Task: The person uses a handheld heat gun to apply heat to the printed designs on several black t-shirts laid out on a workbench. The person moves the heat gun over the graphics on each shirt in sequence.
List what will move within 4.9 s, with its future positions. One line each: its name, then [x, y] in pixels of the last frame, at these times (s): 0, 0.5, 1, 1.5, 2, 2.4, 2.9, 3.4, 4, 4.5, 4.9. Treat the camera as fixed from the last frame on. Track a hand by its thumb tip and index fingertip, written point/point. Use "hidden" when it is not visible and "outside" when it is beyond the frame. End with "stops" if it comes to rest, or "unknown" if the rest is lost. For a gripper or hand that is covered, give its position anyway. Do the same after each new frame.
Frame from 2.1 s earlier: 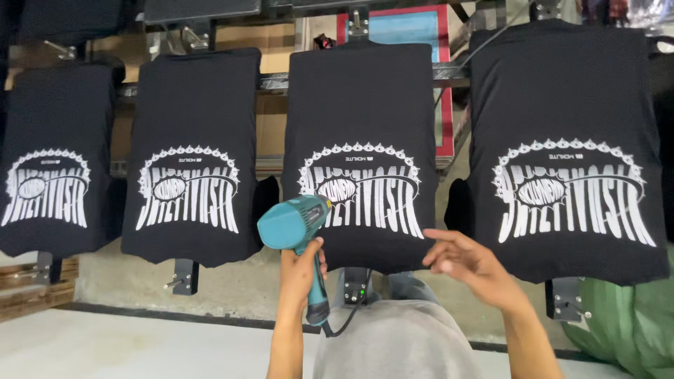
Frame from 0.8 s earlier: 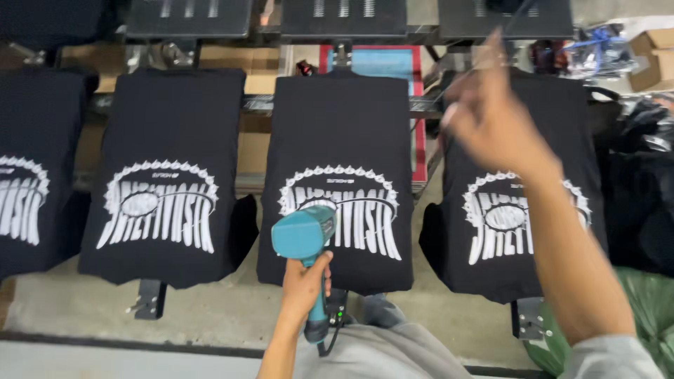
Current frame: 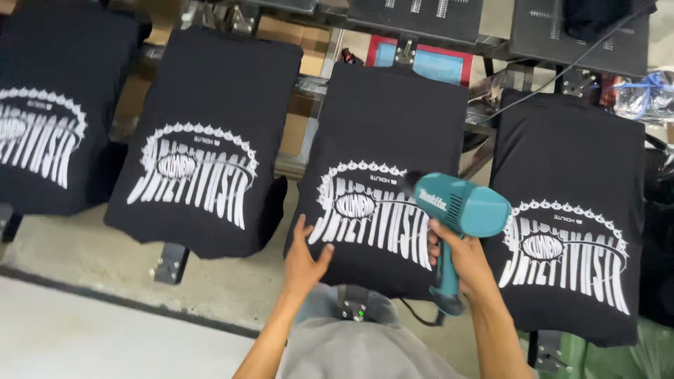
teal heat gun: [455, 216] [431, 198] [406, 179] [402, 187] [393, 195] [388, 193] [357, 173] [337, 212] [380, 194] [455, 246] [459, 212]
left hand: [330, 253]/[302, 220] [287, 188]/[249, 167] [298, 204]/[276, 183] [300, 211]/[277, 190] [289, 206]/[268, 186] [301, 212]/[282, 190] [292, 247]/[267, 230] [291, 268]/[263, 256] [284, 244]/[269, 222] [303, 216]/[296, 192] [321, 170]/[313, 145]
right hand: [430, 226]/[430, 234] [440, 199]/[409, 208] [431, 172]/[386, 199] [417, 187]/[382, 207] [420, 194]/[376, 216] [420, 191]/[372, 215] [366, 169]/[345, 201] [347, 198]/[338, 240] [399, 192]/[364, 215] [490, 267]/[427, 251] [488, 225]/[431, 222]

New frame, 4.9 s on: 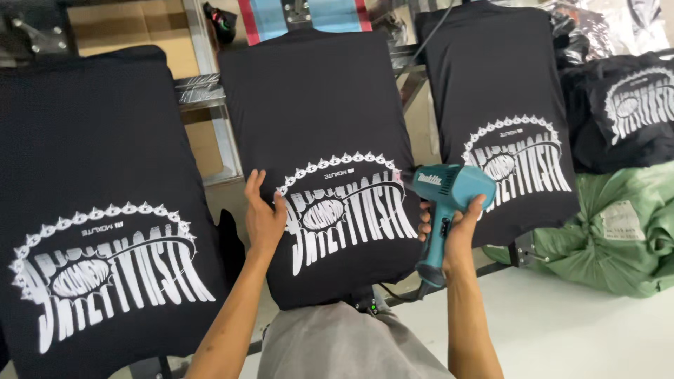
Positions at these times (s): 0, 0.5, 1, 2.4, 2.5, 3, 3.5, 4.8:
teal heat gun: [449, 195] [357, 181] [298, 220] [289, 201] [291, 199] [303, 184] [318, 180] [342, 175]
left hand: [277, 200]/[255, 177] [264, 222]/[237, 203] [258, 268]/[233, 252] [284, 272]/[264, 253] [289, 271]/[269, 251] [292, 271]/[274, 248] [295, 271]/[277, 248] [309, 277]/[299, 254]
right hand: [487, 203]/[422, 211] [374, 162]/[348, 207] [325, 205]/[305, 244] [311, 188]/[296, 227] [313, 186]/[297, 224] [326, 172]/[305, 211] [346, 174]/[317, 208] [379, 166]/[334, 202]

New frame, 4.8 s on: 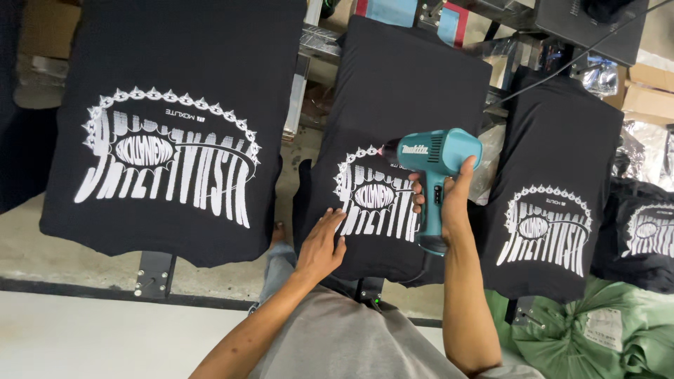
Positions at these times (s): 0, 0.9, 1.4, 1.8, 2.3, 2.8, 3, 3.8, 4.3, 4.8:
teal heat gun: [437, 161] [453, 165] [464, 167] [476, 173] [489, 177] [501, 188] [505, 192] [512, 210] [512, 216] [508, 231]
left hand: [344, 244]/[346, 219] [341, 244]/[341, 219] [354, 259]/[354, 228] [354, 263]/[358, 234] [354, 264]/[357, 236] stops
right hand: [481, 165]/[413, 183] [492, 171]/[428, 186] [502, 174]/[438, 186] [517, 183]/[448, 189] [523, 189]/[457, 193] [535, 203]/[468, 203] [541, 206]/[472, 206] [544, 221]/[480, 222] [542, 226]/[481, 228] [540, 240]/[477, 243]

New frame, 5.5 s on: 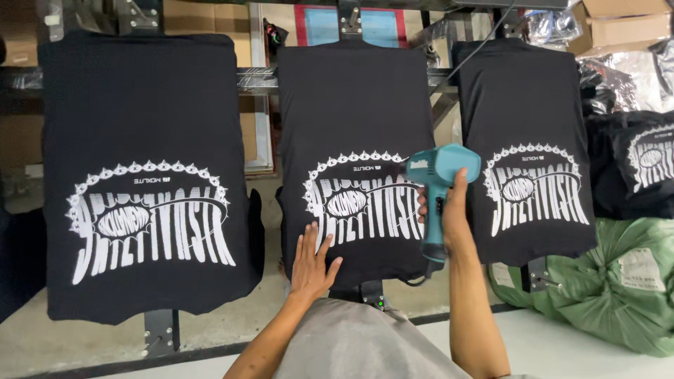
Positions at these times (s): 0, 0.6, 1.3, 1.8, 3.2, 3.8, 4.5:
teal heat gun: [440, 175] [416, 169] [394, 169] [404, 175] [353, 188] [333, 195] [328, 221]
left hand: [343, 265]/[333, 239] [342, 260]/[333, 236] [334, 259]/[319, 237] [329, 262]/[313, 240] [311, 270]/[295, 251] [296, 286]/[275, 265] [295, 295]/[277, 273]
right hand: [470, 176]/[418, 197] [447, 165]/[398, 193] [420, 166]/[375, 194] [430, 173]/[389, 199] [380, 179]/[344, 214] [362, 192]/[321, 219] [353, 217]/[321, 246]

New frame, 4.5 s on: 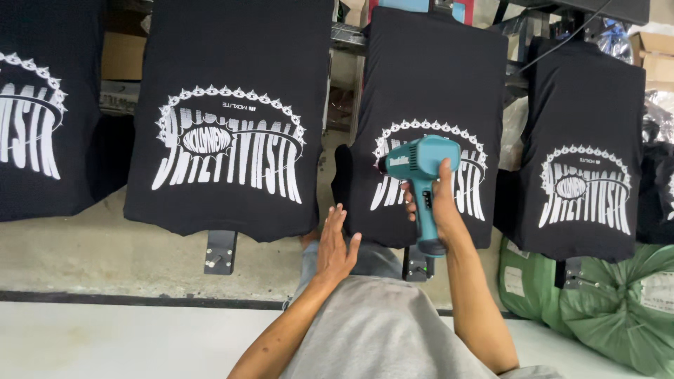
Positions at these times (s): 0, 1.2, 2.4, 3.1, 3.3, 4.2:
teal heat gun: [420, 167] [416, 206] [416, 192] [425, 149] [430, 140] [431, 155]
left hand: [360, 241]/[347, 216] [357, 249]/[344, 224] [349, 244]/[333, 221] [366, 254]/[351, 229] [369, 257]/[356, 231] [373, 255]/[361, 229]
right hand: [453, 164]/[404, 193] [448, 202]/[400, 232] [449, 188]/[400, 217] [456, 148]/[407, 174] [463, 138]/[409, 162] [466, 151]/[413, 180]

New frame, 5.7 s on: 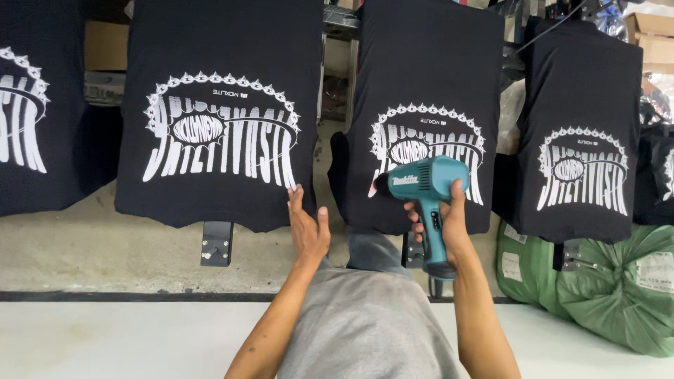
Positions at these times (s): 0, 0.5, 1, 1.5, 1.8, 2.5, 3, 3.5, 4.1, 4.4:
teal heat gun: [427, 189] [418, 195] [430, 192] [435, 164] [436, 141] [434, 125] [433, 132] [436, 141] [434, 166] [438, 179]
left hand: [325, 214]/[303, 195] [330, 215]/[311, 195] [343, 224]/[324, 202] [349, 237]/[331, 214] [350, 241]/[333, 217] [352, 248]/[344, 230] [366, 250]/[358, 228] [358, 246]/[353, 222] [361, 237]/[341, 201] [357, 238]/[335, 201]
right hand: [464, 185]/[410, 212] [453, 193]/[402, 220] [463, 190]/[413, 216] [467, 164]/[415, 188] [473, 139]/[415, 165] [469, 124]/[414, 151] [468, 132]/[414, 158] [465, 141]/[415, 168] [468, 164]/[414, 192] [471, 179]/[416, 205]

